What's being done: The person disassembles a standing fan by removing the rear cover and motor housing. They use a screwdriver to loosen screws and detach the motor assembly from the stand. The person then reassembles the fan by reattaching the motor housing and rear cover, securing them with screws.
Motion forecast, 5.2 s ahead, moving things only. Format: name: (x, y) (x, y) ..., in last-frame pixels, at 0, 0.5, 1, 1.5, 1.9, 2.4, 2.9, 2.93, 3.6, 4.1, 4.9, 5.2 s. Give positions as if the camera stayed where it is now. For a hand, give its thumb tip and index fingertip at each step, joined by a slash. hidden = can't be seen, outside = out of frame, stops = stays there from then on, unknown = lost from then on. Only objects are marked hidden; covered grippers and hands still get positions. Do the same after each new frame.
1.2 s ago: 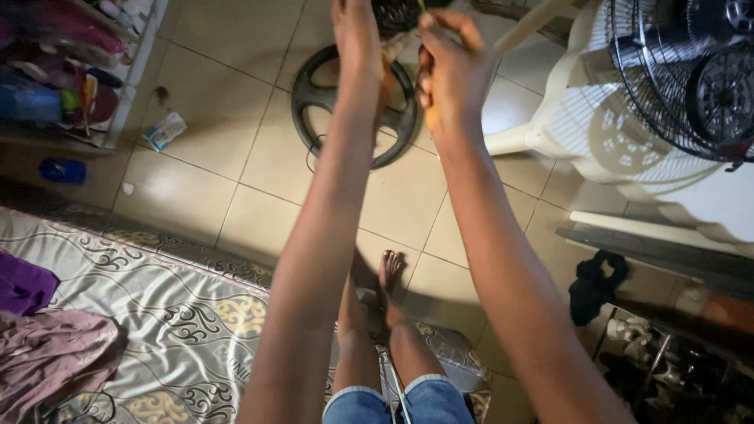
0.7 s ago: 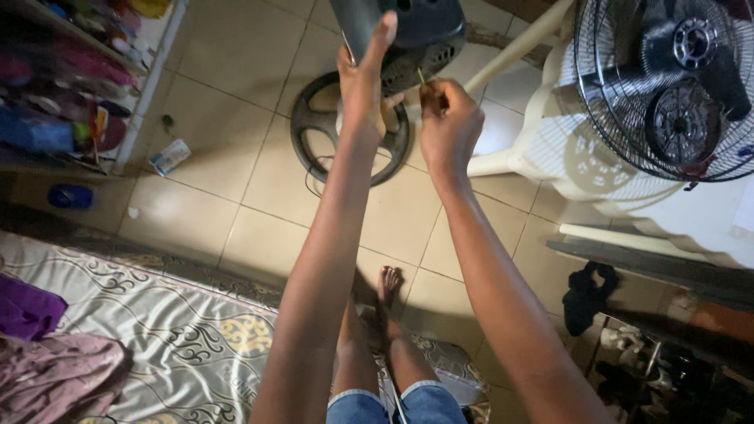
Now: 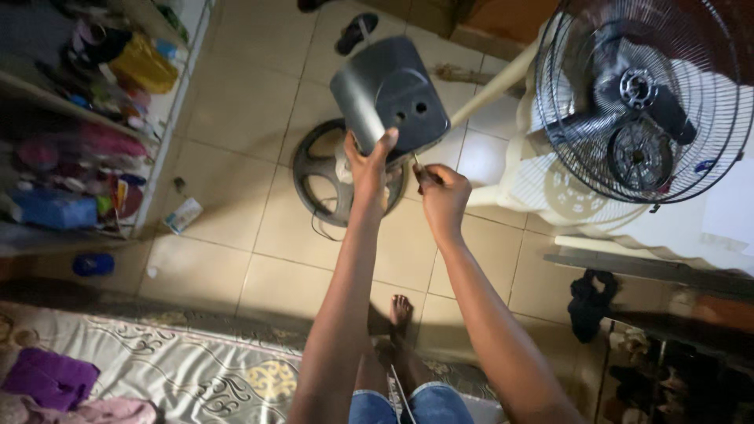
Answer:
black fan motor housing: (390, 99) (380, 86) (389, 111) (430, 103) (378, 129) (347, 140) (364, 161) (360, 162) (315, 162) (315, 162) (397, 148) (417, 154)
small screwdriver: (419, 171) (407, 176) (527, 253) (658, 225) stops
red plastic knob: hidden hidden (684, 186) (684, 186) (684, 186) (684, 186) (684, 186) (684, 186) (714, 187) (749, 236) (440, 133) (437, 131)
red plastic knob: hidden hidden (684, 184) (684, 184) (684, 184) (684, 184) (684, 184) (684, 184) (711, 195) (748, 236) (467, 161) (472, 141)
left hand: (392, 135)/(352, 128) (377, 132)/(342, 122) (373, 173)/(337, 144) (401, 164)/(368, 146) (339, 192)/(337, 175) (306, 165)/(303, 152) (347, 167)/(346, 159) (348, 171)/(347, 164) (401, 233)/(395, 227) (493, 228)/(484, 221) (417, 167)/(369, 136) (444, 161)/(364, 139)
right hand: (418, 165)/(421, 173) (413, 167)/(412, 176) (529, 254)/(522, 256) (668, 220)/(672, 211) (673, 221)/(680, 211) (441, 235)/(438, 212) (563, 218)/(562, 208) (597, 219)/(598, 210) (741, 180)/(718, 178) (747, 232)/(750, 223) (462, 132)/(448, 141) (449, 134)/(441, 141)

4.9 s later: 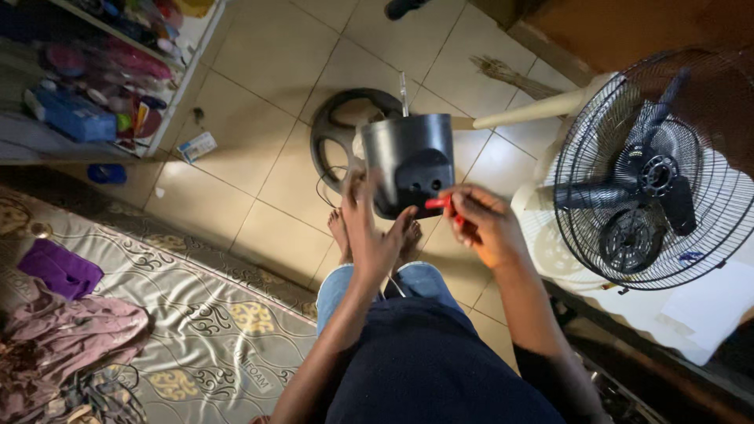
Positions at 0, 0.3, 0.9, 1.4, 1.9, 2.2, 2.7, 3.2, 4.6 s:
black fan motor housing: (409, 164) (426, 172) (421, 166) (415, 157) (409, 149) (407, 162) (396, 156) (394, 154) (445, 126)
red plastic knob: (437, 203) (438, 193) (444, 187) (438, 188) (429, 186) (425, 187) (425, 187) (425, 187) (504, 121)
red plastic knob: (457, 217) (470, 195) hidden hidden hidden (462, 171) (436, 183) (429, 175) (493, 101)
left hand: (413, 212)/(380, 178) (437, 216)/(378, 165) (436, 210)/(377, 164) (430, 200)/(374, 154) (424, 193)/(373, 143) (416, 185)/(358, 135) (404, 168)/(359, 124) (399, 164)/(355, 123) (411, 145)/(398, 123)
right hand: (459, 199)/(446, 199) (450, 189)/(443, 191) (450, 186)/(450, 182) (440, 188)/(438, 188) (427, 178)/(439, 178) (462, 169)/(454, 163) (448, 184)/(446, 170) (425, 178)/(440, 164) (498, 161)/(485, 77)

